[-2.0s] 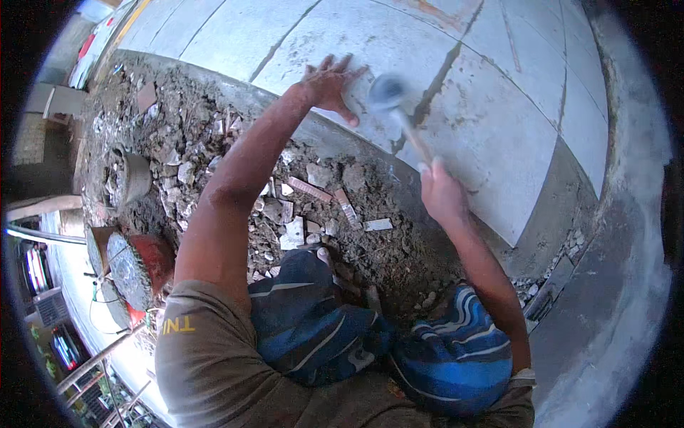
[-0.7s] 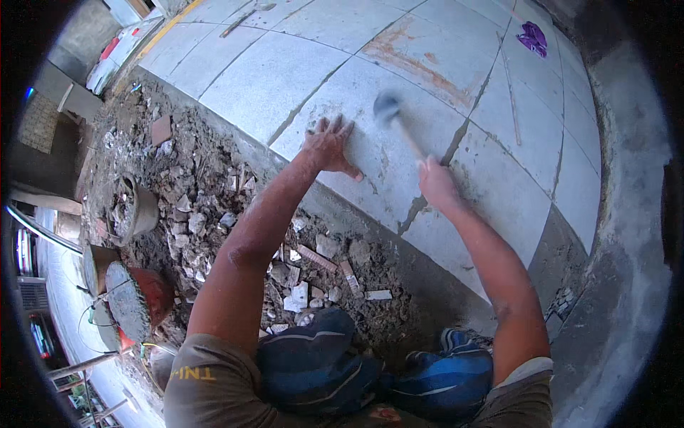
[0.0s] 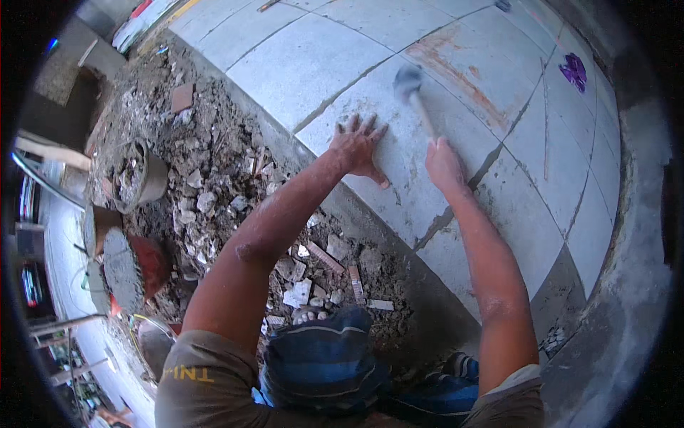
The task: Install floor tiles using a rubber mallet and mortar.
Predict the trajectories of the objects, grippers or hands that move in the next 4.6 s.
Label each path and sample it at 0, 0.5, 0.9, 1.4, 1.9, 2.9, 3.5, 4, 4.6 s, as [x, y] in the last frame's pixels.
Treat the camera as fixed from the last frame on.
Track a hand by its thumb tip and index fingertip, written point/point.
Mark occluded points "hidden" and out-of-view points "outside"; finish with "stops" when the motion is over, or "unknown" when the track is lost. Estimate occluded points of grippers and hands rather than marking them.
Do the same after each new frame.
rubber mallet with wooden handle: [416, 102] [430, 114] [464, 123] [458, 142] [361, 31] [290, 15] [287, 46] [284, 48] [262, 78]
right hand: [429, 141]/[438, 144] [443, 149]/[451, 154] [454, 174]/[461, 175] [452, 191]/[459, 193] [379, 94]/[389, 103] [309, 70]/[323, 74] [303, 90]/[316, 91] [301, 92]/[313, 93] [279, 90]/[294, 90]

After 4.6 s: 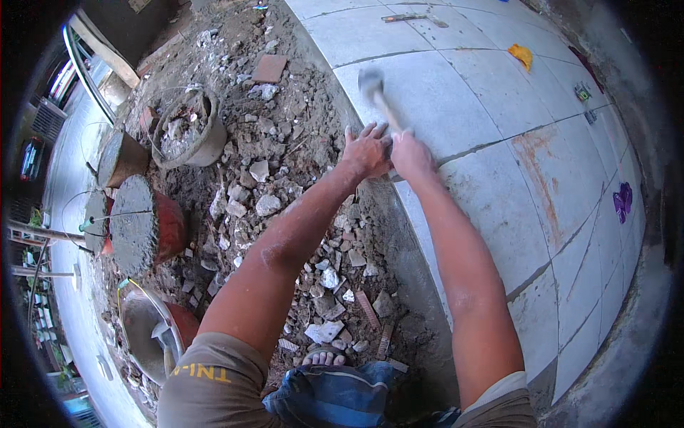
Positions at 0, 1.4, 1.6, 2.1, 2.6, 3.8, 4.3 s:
rubber mallet with wooden handle: [381, 102] [399, 79] [402, 76] [413, 83] [407, 109] [459, 89] [465, 76]
left hand: [393, 165]/[392, 134] [403, 170]/[393, 133] [405, 172]/[395, 135] [406, 170]/[397, 133] [389, 149]/[378, 115] unknown
right hand: [395, 125]/[406, 131] [405, 131]/[415, 136] [409, 127]/[418, 134] [415, 136]/[424, 143] [419, 153]/[426, 162] [466, 110]/[472, 122] [463, 114]/[467, 126]

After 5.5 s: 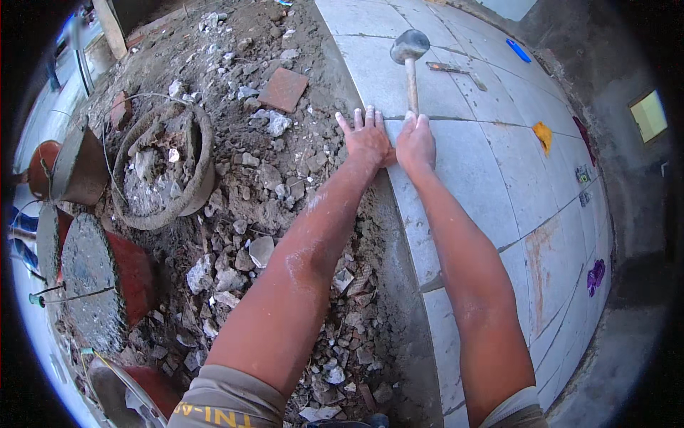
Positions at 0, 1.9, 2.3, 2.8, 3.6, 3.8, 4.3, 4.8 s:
rubber mallet with wooden handle: [410, 70] [516, 208] [524, 325] [524, 339] [547, 371] [516, 329] [507, 327] [502, 352]
right hand: [409, 120]/[415, 127] [504, 260]/[499, 265] [498, 370]/[495, 368] [496, 377]/[485, 376] [503, 396]/[496, 391] [489, 368]/[489, 366] [483, 368]/[481, 367] [478, 390]/[477, 391]

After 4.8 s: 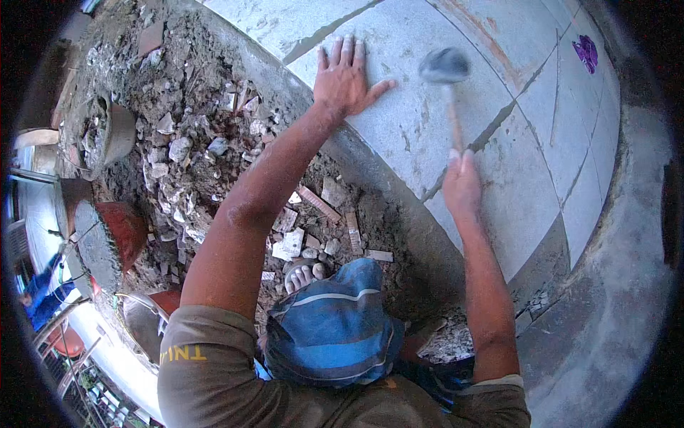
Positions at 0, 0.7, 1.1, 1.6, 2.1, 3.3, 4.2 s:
rubber mallet with wooden handle: [450, 97] [436, 121] [480, 93] [454, 47] [438, 53] outside outside
left hand: [386, 83]/[351, 39] [376, 75]/[350, 39] [387, 87]/[351, 38] [392, 93]/[379, 38] [391, 97]/[379, 40] [350, 53]/[304, 18] unknown
right hand: [449, 156]/[454, 161] [446, 179]/[451, 179] [463, 144]/[464, 149] [448, 97]/[455, 105] [449, 95]/[456, 103] [364, 28]/[373, 32] [402, 42]/[407, 54]

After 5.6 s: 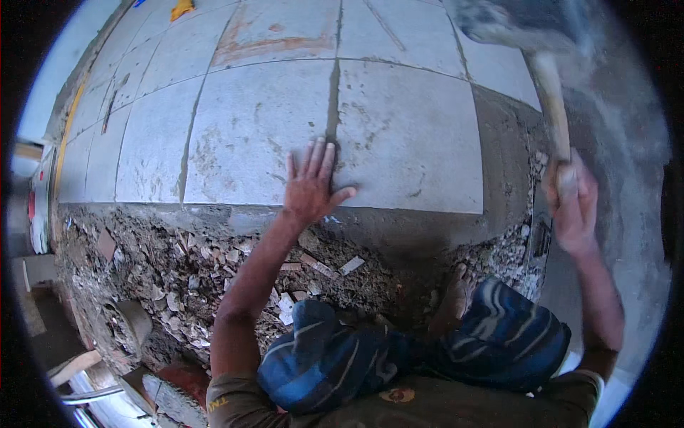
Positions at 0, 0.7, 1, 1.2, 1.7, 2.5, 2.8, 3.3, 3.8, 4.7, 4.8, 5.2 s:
rubber mallet with wooden handle: [545, 80] [461, 204] [455, 187] [513, 168] [478, 222] [448, 187] [441, 203] [440, 201] [459, 169] [467, 96] [468, 105] [461, 94]
left hand: [348, 190]/[322, 144] [368, 190]/[340, 148] [368, 191]/[343, 148] [373, 193]/[354, 144] [386, 202]/[405, 144] [380, 198]/[403, 143] [378, 197]/[401, 143] [383, 198]/[405, 142] [384, 198]/[406, 142] [401, 178]/[407, 119] stops
right hand: [551, 175]/[537, 166] [465, 236]/[467, 232] [480, 227]/[481, 223] [506, 220]/[502, 218] [472, 246]/[478, 240] [472, 236]/[475, 240] [467, 238]/[470, 241] [464, 238]/[468, 241] [476, 210]/[478, 210] [481, 149]/[481, 149] [478, 147]/[478, 146] [476, 145]/[477, 144]

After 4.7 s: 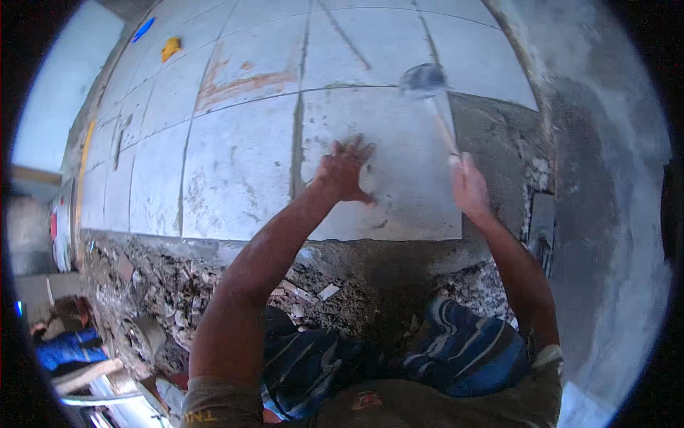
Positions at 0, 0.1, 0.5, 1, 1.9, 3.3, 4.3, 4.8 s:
rubber mallet with wooden handle: [434, 108] [436, 117] [429, 106] [389, 92] [452, 140] [484, 128] [412, 114] [401, 126]
left hand: [368, 206]/[371, 144] [369, 206]/[371, 145] [367, 206]/[370, 144] [366, 206]/[368, 144] [369, 206]/[372, 145] [373, 199]/[374, 141] [371, 203]/[372, 143] [333, 190]/[329, 141]
right hand: [453, 166]/[456, 164] [450, 163]/[453, 161] [449, 161]/[453, 158] [416, 142]/[423, 142] [451, 189]/[457, 187] [475, 188]/[471, 184] [437, 148]/[444, 150] [434, 172]/[438, 175]

